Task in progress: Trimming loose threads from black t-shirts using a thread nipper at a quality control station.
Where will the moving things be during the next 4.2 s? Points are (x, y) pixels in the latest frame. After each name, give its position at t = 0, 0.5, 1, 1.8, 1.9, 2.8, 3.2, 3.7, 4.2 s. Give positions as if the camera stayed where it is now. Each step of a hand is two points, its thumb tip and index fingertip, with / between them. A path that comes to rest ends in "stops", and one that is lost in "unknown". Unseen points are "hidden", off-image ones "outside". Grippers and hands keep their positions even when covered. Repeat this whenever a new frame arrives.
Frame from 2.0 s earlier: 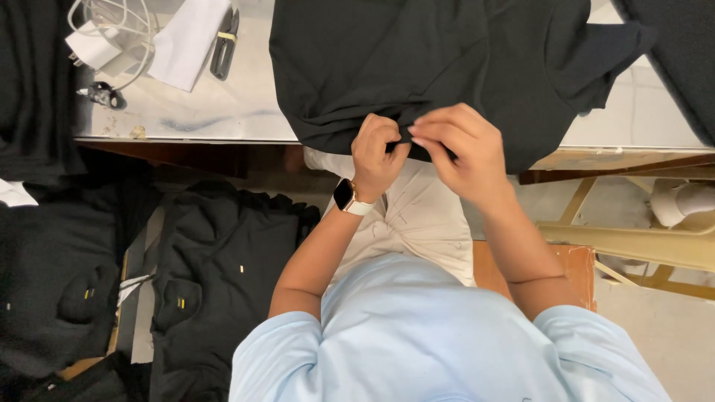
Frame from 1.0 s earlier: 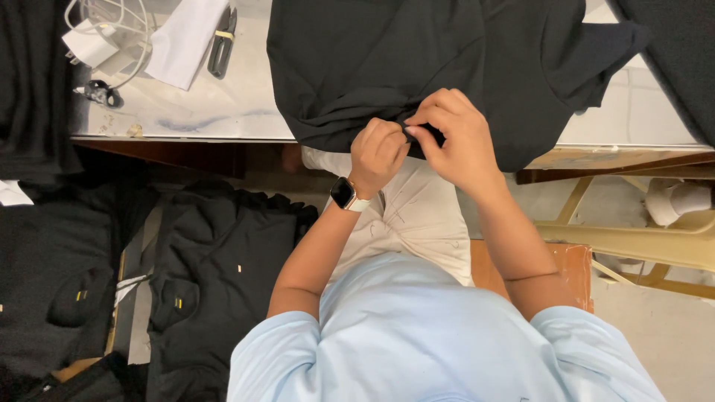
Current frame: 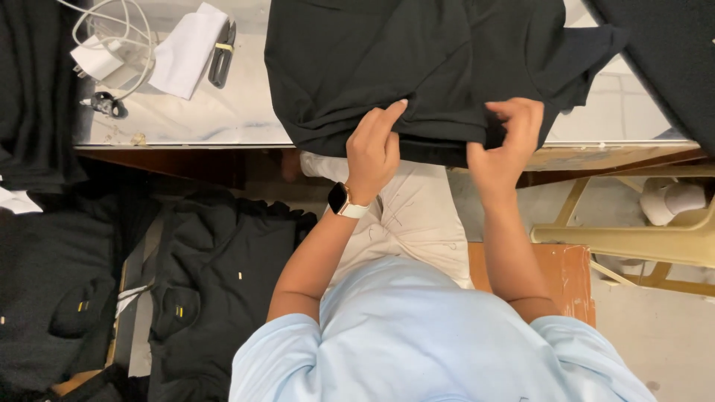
black t-shirt: (419, 75) (428, 77) (428, 79) (430, 77) (431, 77) (432, 81) (422, 75) (450, 65) (434, 31)
left hand: (384, 123)/(399, 105) (374, 121)/(392, 107) (341, 116)/(370, 106) (358, 126)/(385, 85) (362, 131)/(386, 90) (292, 50)/(265, 9) (334, 69)/(312, 67) (182, 31)/outside outside
right hand: (482, 121)/(484, 114) (491, 109)/(485, 143) (491, 118)/(477, 123) (486, 124)/(464, 119) (487, 127)/(463, 123) (551, 111)/(559, 109) (547, 93)/(559, 108) unknown

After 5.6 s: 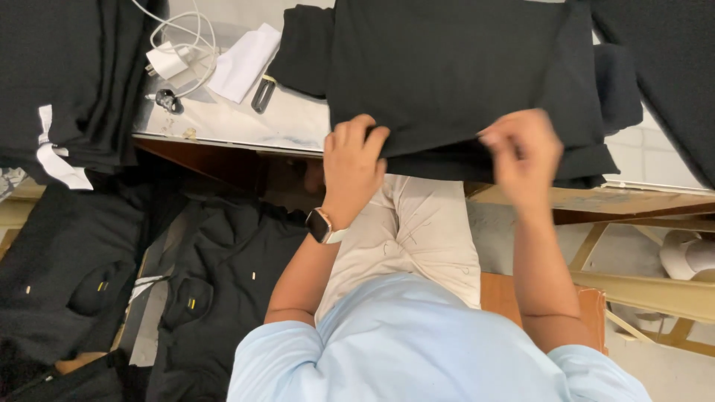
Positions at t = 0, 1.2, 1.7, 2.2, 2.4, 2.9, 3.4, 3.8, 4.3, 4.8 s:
black thread nipper with yellow band: (265, 89) (265, 89) (265, 76) (237, 59) (397, 106) (419, 108) (381, 132) (365, 117) (373, 150) (312, 163)
folded white cloth: (244, 63) (244, 63) (244, 63) (241, 50) (226, 71) stops
left hand: (385, 166)/(383, 141) (407, 156)/(411, 144) (272, 81)/(249, 72) (245, 72)/(235, 59) (400, 123)/(382, 108) (418, 126)/(409, 112) (387, 143)/(381, 137) (380, 121)/(370, 122) (397, 160)/(378, 142) (314, 166)/(326, 141)
right hand: (485, 134)/(485, 141) (439, 124)/(438, 129) (434, 123)/(431, 130) (448, 118)/(441, 124) (445, 118)/(441, 124) (464, 111)/(459, 119) (493, 120)/(487, 126) (491, 88)/(489, 102) (532, 140)/(507, 118) (586, 147)/(574, 111)

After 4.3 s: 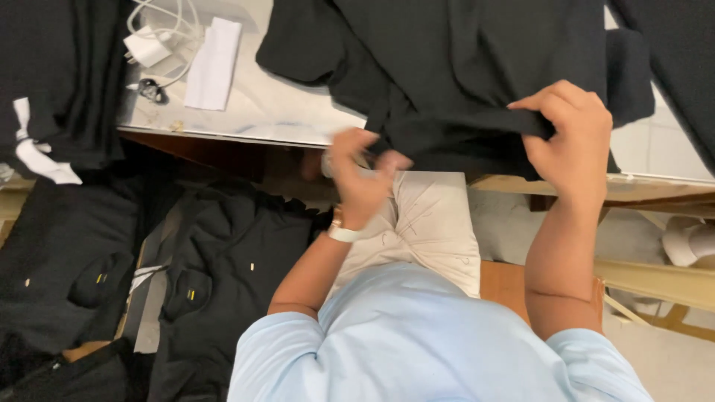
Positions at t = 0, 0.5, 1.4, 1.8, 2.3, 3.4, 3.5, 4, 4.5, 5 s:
black t-shirt: (469, 78) (454, 81) (454, 82) (441, 90) (445, 84) (445, 82) (446, 81) (447, 78) (441, 86) (437, 86)
black thread nipper with yellow band: (369, 154) (309, 165) (290, 97) (301, 102) (285, 83) (601, 143) (606, 144) (603, 141) (579, 139) (581, 142)
left hand: (395, 157)/(375, 138) (307, 166)/(318, 140) (309, 85)/(304, 90) (315, 89)/(309, 99) (298, 69)/(286, 85) (609, 153)/(581, 142) (610, 152)/(582, 143) (604, 147)/(575, 141) (570, 166)/(569, 136) (567, 165)/(568, 139)
right hand: (539, 135)/(512, 111) (596, 141)/(585, 102) (625, 107)/(613, 97) (649, 137)/(634, 136) (606, 142)/(597, 141) (672, 135)/(642, 154) (674, 136)/(645, 153) (707, 149)/(674, 169) (605, 176)/(601, 178) (597, 169)/(593, 182)

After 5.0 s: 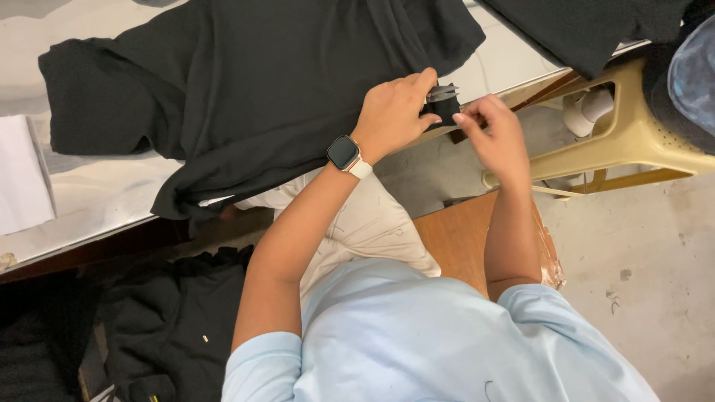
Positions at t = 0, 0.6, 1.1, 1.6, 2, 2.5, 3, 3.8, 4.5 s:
black thread nipper with yellow band: (436, 95) (447, 97) (452, 110) (456, 107) (464, 117) (437, 130) (298, 142) (87, 184) (77, 210)
left hand: (438, 118)/(425, 96) (455, 103)/(432, 98) (452, 115)/(440, 102) (450, 113)/(441, 96) (450, 118)/(446, 116) (396, 124)/(421, 121) (277, 155)/(293, 140) (95, 183)/(67, 177) (365, 135)/(376, 115)
right hand: (463, 111)/(467, 124) (478, 105)/(474, 111) (480, 109)/(476, 117) (461, 115)/(466, 119) (467, 105)/(474, 114) (466, 124)/(482, 107) (407, 149)/(395, 145) (360, 154)/(373, 132) (414, 128)/(414, 137)

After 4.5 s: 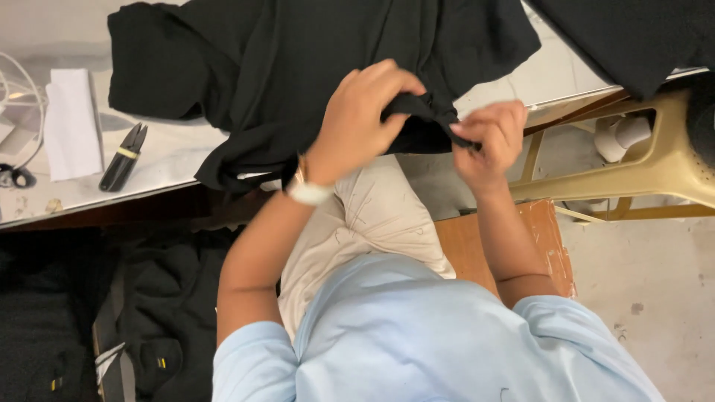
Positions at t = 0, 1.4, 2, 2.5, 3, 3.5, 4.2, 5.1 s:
black thread nipper with yellow band: (124, 157) (124, 157) (124, 157) (124, 157) (124, 157) (124, 157) (134, 153) (348, 160)
left hand: (406, 123)/(421, 103) (382, 138)/(389, 135) (350, 122)/(348, 119) (365, 139)/(369, 135) (369, 145)/(377, 149) (207, 129)/(204, 131) (147, 156)/(118, 158) (359, 166)/(344, 144)
right hand: (457, 121)/(455, 130) (391, 161)/(400, 144) (374, 139)/(386, 139) (385, 136)/(398, 145) (380, 142)/(394, 155) (374, 146)/(396, 155) (364, 139)/(385, 151) (370, 135)/(381, 152)

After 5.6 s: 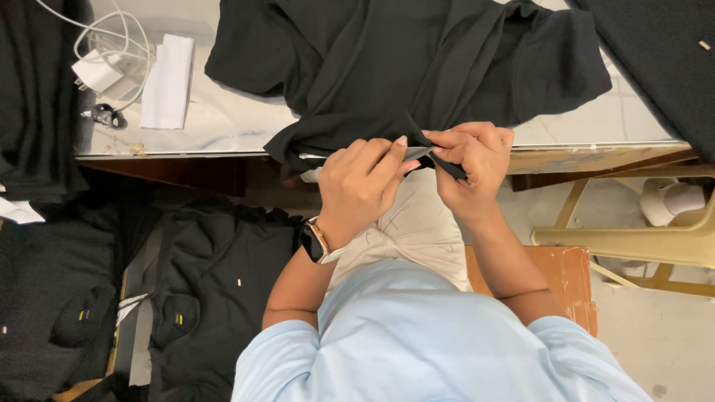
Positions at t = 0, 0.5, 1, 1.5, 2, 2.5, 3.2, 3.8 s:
black thread nipper with yellow band: (411, 154) (391, 153) (391, 148) (402, 153) (414, 151) (410, 151) (400, 163) (389, 167)
left hand: (412, 162)/(405, 144) (411, 160)/(396, 136) (409, 143)/(419, 143) (411, 159)/(399, 141) (415, 160)/(405, 147) (421, 140)/(429, 139) (402, 147)/(413, 141) (391, 144)/(402, 149)
right hand: (434, 138)/(435, 158) (435, 137)/(436, 160) (432, 139)/(439, 165) (426, 143)/(443, 162) (435, 141)/(439, 163) (428, 146)/(443, 165) (431, 148)/(445, 156) (451, 145)/(462, 155)

